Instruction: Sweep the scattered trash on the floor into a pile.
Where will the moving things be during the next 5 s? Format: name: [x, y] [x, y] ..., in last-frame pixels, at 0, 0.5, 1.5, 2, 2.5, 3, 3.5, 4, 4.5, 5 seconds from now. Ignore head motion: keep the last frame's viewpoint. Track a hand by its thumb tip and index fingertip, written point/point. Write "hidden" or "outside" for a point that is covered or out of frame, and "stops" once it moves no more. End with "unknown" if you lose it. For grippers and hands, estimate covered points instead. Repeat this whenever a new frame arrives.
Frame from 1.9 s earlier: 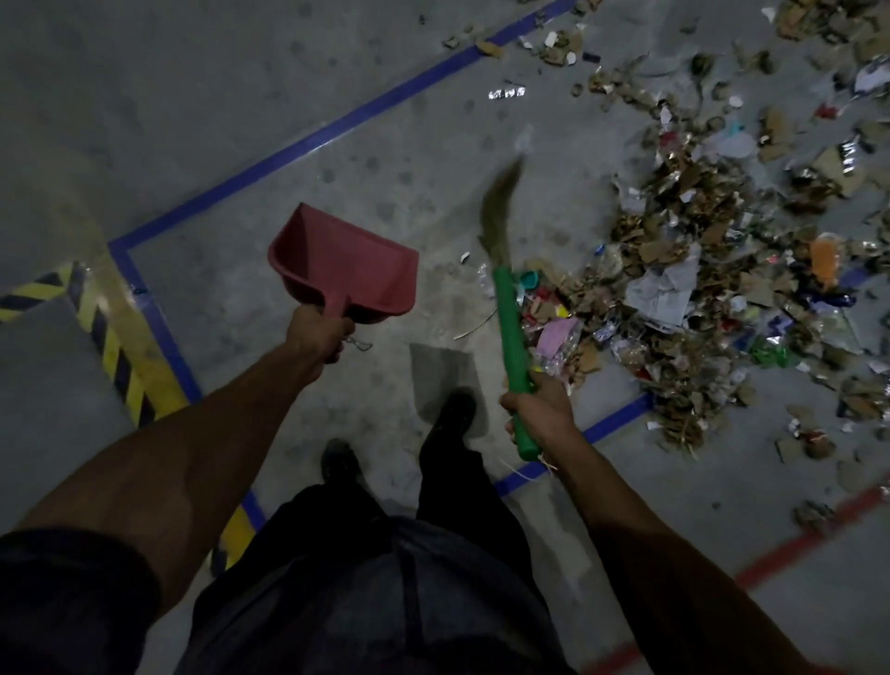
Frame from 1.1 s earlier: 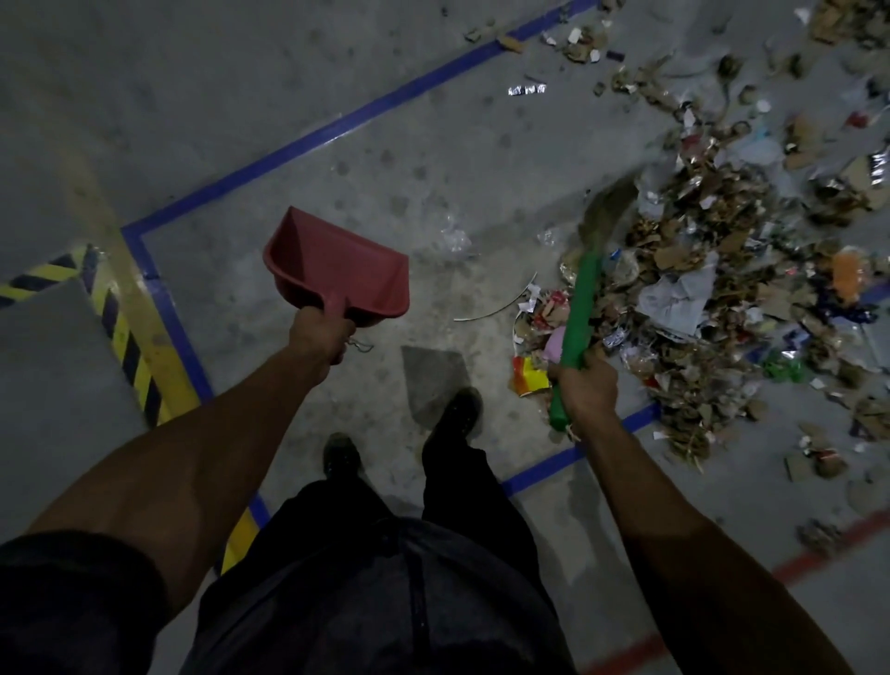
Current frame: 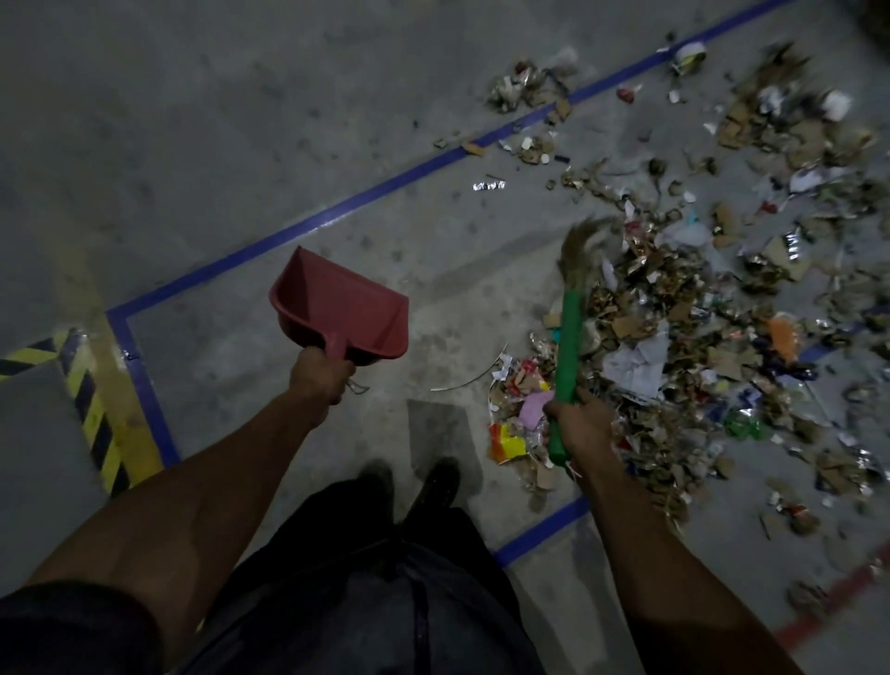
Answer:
red plastic dustpan: [341, 309] [347, 166] outside outside outside outside outside outside outside [378, 3]
green-handled grass broom: [569, 334] [505, 202] [469, 59] [603, 55] outside outside [608, 12] [502, 21] [529, 71] [453, 121]
heap of cardboard, paper and wrapper scraps: [688, 320] [658, 198] [646, 42] [686, 66] outside [664, 31] [677, 27] outside [630, 61] [605, 78]
left hand: [347, 367]/[339, 363] [355, 220]/[345, 220] [368, 41]/[353, 42] [412, 20]/[395, 25] [420, 8]/[401, 7] [422, 11]/[409, 13] [430, 5]/[419, 8] [415, 19]/[405, 25] [387, 30]/[377, 36] [357, 42]/[355, 55]
right hand: [542, 408]/[548, 396] [493, 287]/[505, 269] [452, 106]/[461, 115] [564, 98]/[570, 96] [500, 59]/[518, 45] [510, 39]/[512, 45] [558, 51]/[565, 50] [479, 79]/[484, 65] [485, 107]/[507, 117] [427, 173]/[442, 181]

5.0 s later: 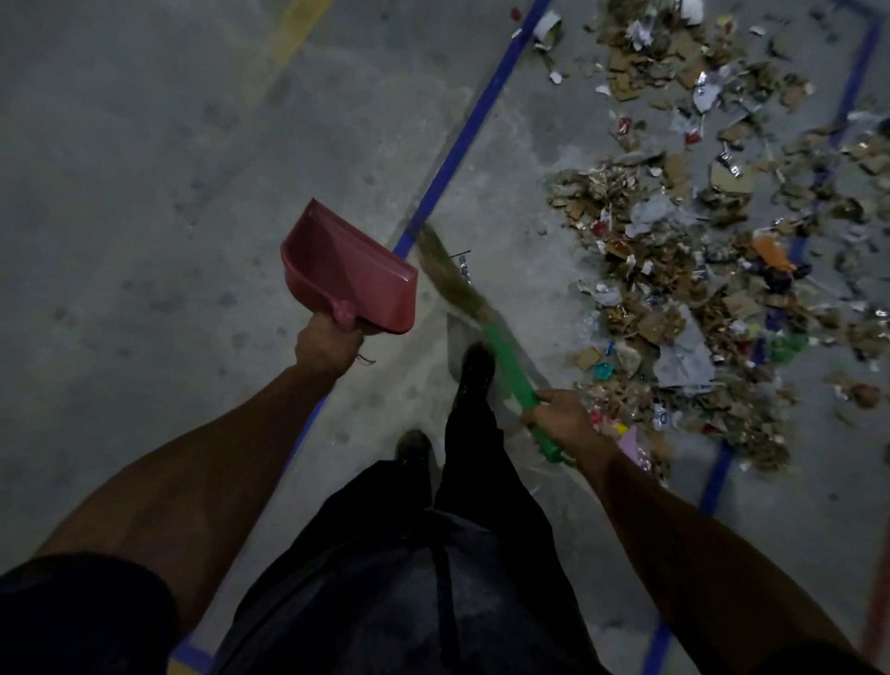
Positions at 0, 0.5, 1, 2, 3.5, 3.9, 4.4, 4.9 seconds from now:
red plastic dustpan: [348, 271] [392, 275] [526, 211] [608, 151] [502, 171] [528, 155] [603, 112] [656, 136]
green-handled grass broom: [495, 337] [549, 298] [629, 245] [803, 171] [582, 179] [702, 161] [805, 162] [812, 270]
heap of cardboard, paper and wrapper scraps: [681, 257] [712, 255] [759, 216] [832, 173] [783, 166] [776, 164] [851, 146] [727, 251]
left hand: [360, 336]/[347, 332] [412, 319]/[395, 330] [527, 245]/[517, 257] [601, 192]/[606, 193] [526, 221]/[510, 227] [538, 210]/[540, 207] [598, 170]/[595, 172] [607, 182]/[602, 185]
right hand: [521, 423]/[526, 407] [557, 391]/[566, 365] [648, 317]/[649, 306] [768, 211]/[766, 214] [613, 248]/[605, 240] [693, 218]/[695, 217] [767, 229]/[776, 228] [682, 347]/[692, 363]

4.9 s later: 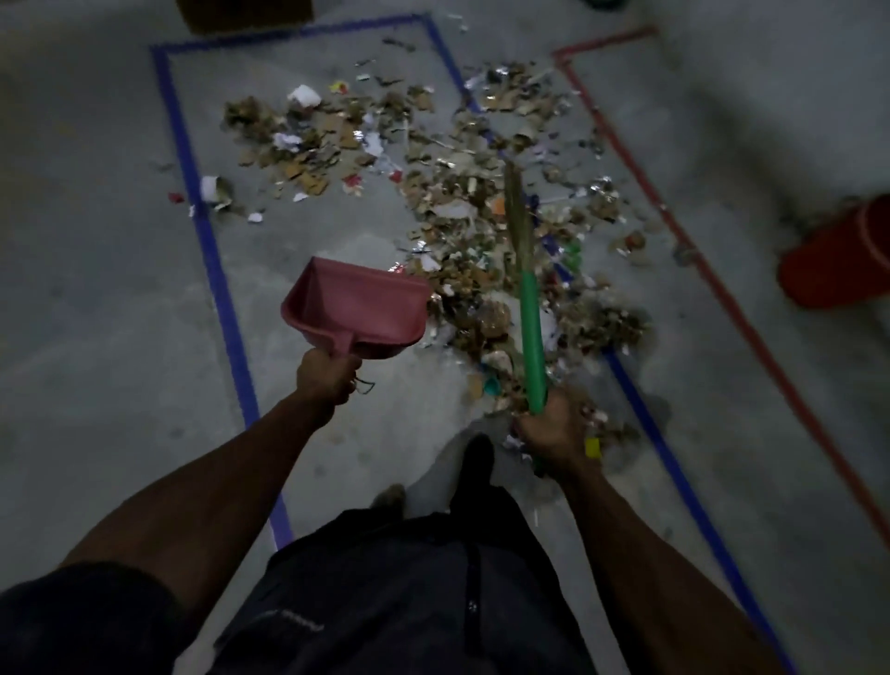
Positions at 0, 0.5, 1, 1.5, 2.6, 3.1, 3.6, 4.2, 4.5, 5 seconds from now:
red plastic dustpan: [356, 308] [482, 376] [570, 409] [546, 304] [490, 221] [500, 235] [494, 267] [500, 243] [496, 244] [452, 255]
green-handled grass broom: [530, 299] [677, 497] [719, 614] [598, 471] [571, 234] [590, 293] [567, 424] [560, 306] [556, 383] [449, 459]
heap of cardboard, paper and wrapper scraps: [480, 230] [480, 230] [480, 230] [548, 225] [526, 171] [534, 171] [516, 194] [534, 178] [523, 178] [481, 190]
left hand: [355, 363]/[354, 369] [466, 431]/[458, 436] [559, 440]/[540, 453] [513, 336]/[503, 335] [472, 249]/[460, 251] [483, 262]/[468, 269] [476, 297]/[469, 299] [471, 270]/[467, 269] [476, 271]/[462, 270] [419, 277]/[414, 274]
right hand: [512, 420]/[528, 415] [620, 586]/[637, 573] [645, 652]/[656, 655] [543, 493]/[550, 508] [546, 269]/[556, 274] [543, 360]/[560, 353] [505, 462]/[515, 465] [510, 345]/[521, 355] [473, 415]/[489, 415] [375, 459]/[383, 476]

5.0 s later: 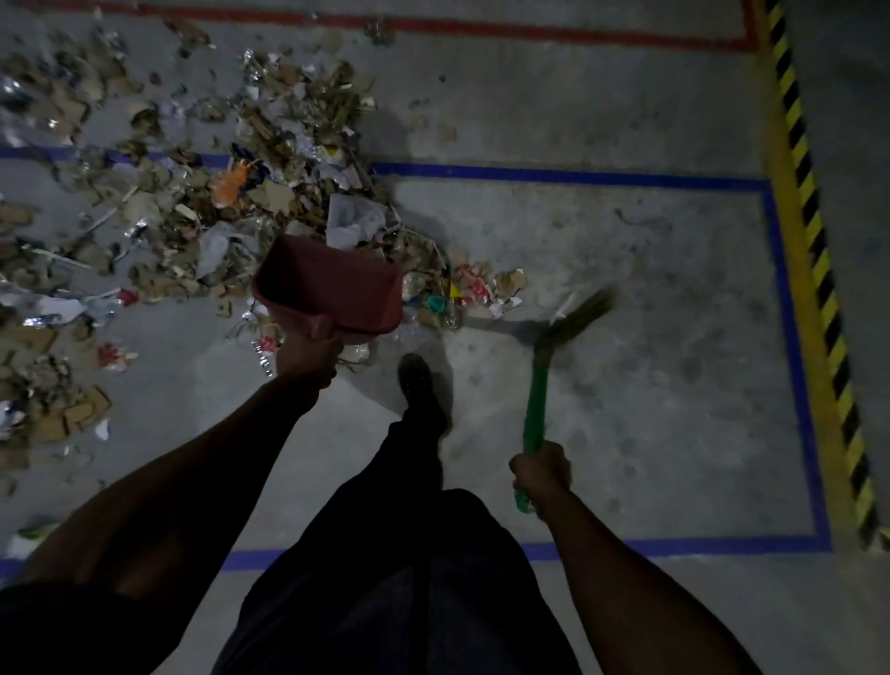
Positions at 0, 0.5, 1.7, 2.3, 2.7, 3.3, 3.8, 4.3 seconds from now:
red plastic dustpan: [328, 290] [256, 295] [123, 219] [132, 219] [137, 230] [138, 265] [90, 321] [81, 226]
green-handled grass broom: [538, 387] [483, 369] [218, 183] [299, 257] [256, 242] [327, 365] [283, 404] [227, 328]
heap of cardboard, paper and wrapper scraps: [243, 209] [201, 207] [163, 187] [154, 171] [165, 177] [171, 206] [146, 220] [171, 190]
left hand: [339, 341]/[333, 345] [275, 346]/[268, 361] [131, 278]/[126, 281] [134, 278]/[133, 285] [136, 281]/[146, 296] [142, 320]/[137, 326] [96, 370]/[89, 374] [63, 255]/[71, 278]
right hand: [514, 464]/[527, 459] [465, 472]/[476, 449] [226, 248]/[248, 234] [282, 348]/[299, 336] [246, 325]/[266, 309] [281, 459]/[308, 450] [248, 499]/[269, 500] [168, 401]/[201, 403]

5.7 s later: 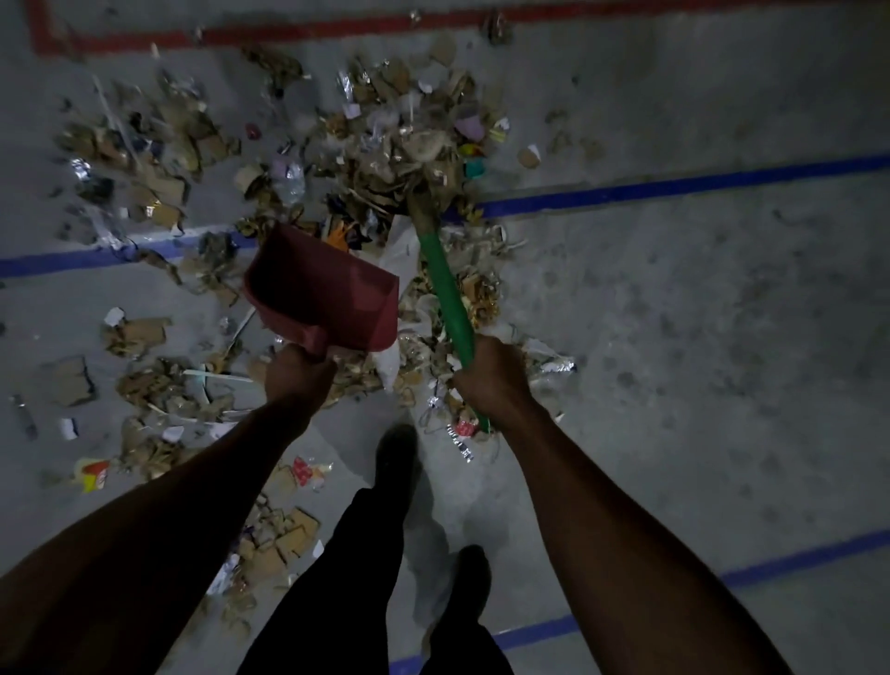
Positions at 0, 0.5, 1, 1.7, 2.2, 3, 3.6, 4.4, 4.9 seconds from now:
red plastic dustpan: [323, 292] [300, 380] outside outside outside outside outside outside outside
green-handled grass broom: [445, 285] [518, 432] outside outside outside outside outside outside outside
heap of cardboard, paper and wrapper scraps: [327, 250] [327, 271] [343, 317] [343, 317] [343, 317] outside outside outside outside
left hand: [334, 359]/[326, 374] [330, 463]/[323, 463] outside outside outside outside outside outside outside
right hand: [456, 374]/[465, 356] [537, 549]/[534, 517] outside outside outside outside outside outside outside

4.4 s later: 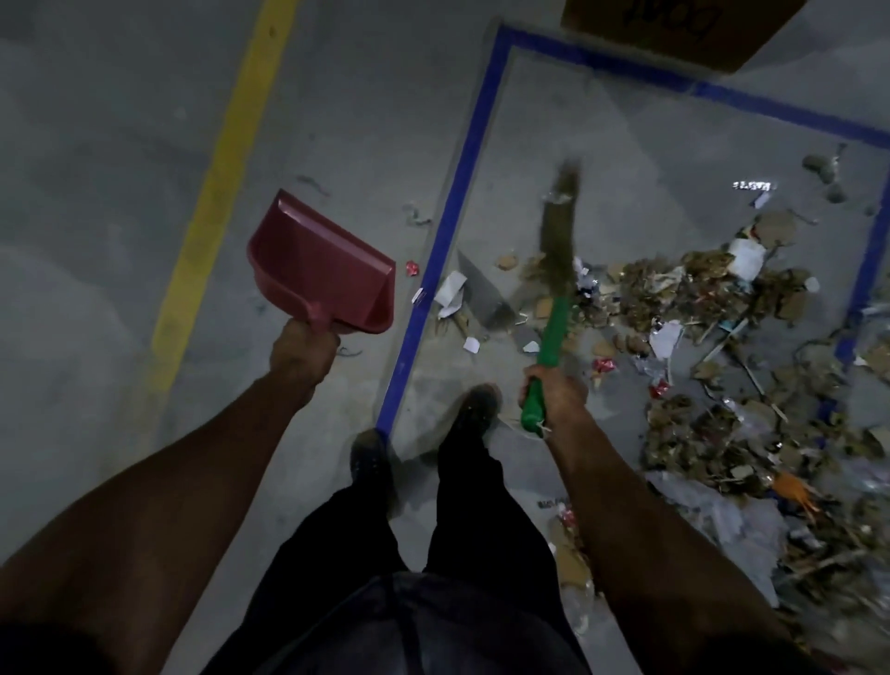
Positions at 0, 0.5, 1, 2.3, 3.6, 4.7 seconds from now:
red plastic dustpan: [323, 266] [247, 276] [211, 281] [249, 342] [243, 265] [398, 291]
green-handled grass broom: [559, 306] [421, 300] [309, 319] [438, 438] [448, 313] [490, 380]
heap of cardboard, paper and wrapper scraps: [737, 411] [608, 443] [534, 429] [608, 522] [577, 414] [760, 518]
left hand: [334, 333]/[331, 341] [251, 341]/[253, 344] [215, 348]/[209, 342] [249, 410]/[246, 406] [237, 334]/[233, 336] [339, 366]/[332, 364]
right hand: [521, 373]/[526, 382] [391, 390]/[391, 394] [302, 410]/[301, 418] [411, 523]/[412, 525] [414, 378]/[414, 380] [470, 473]/[473, 479]

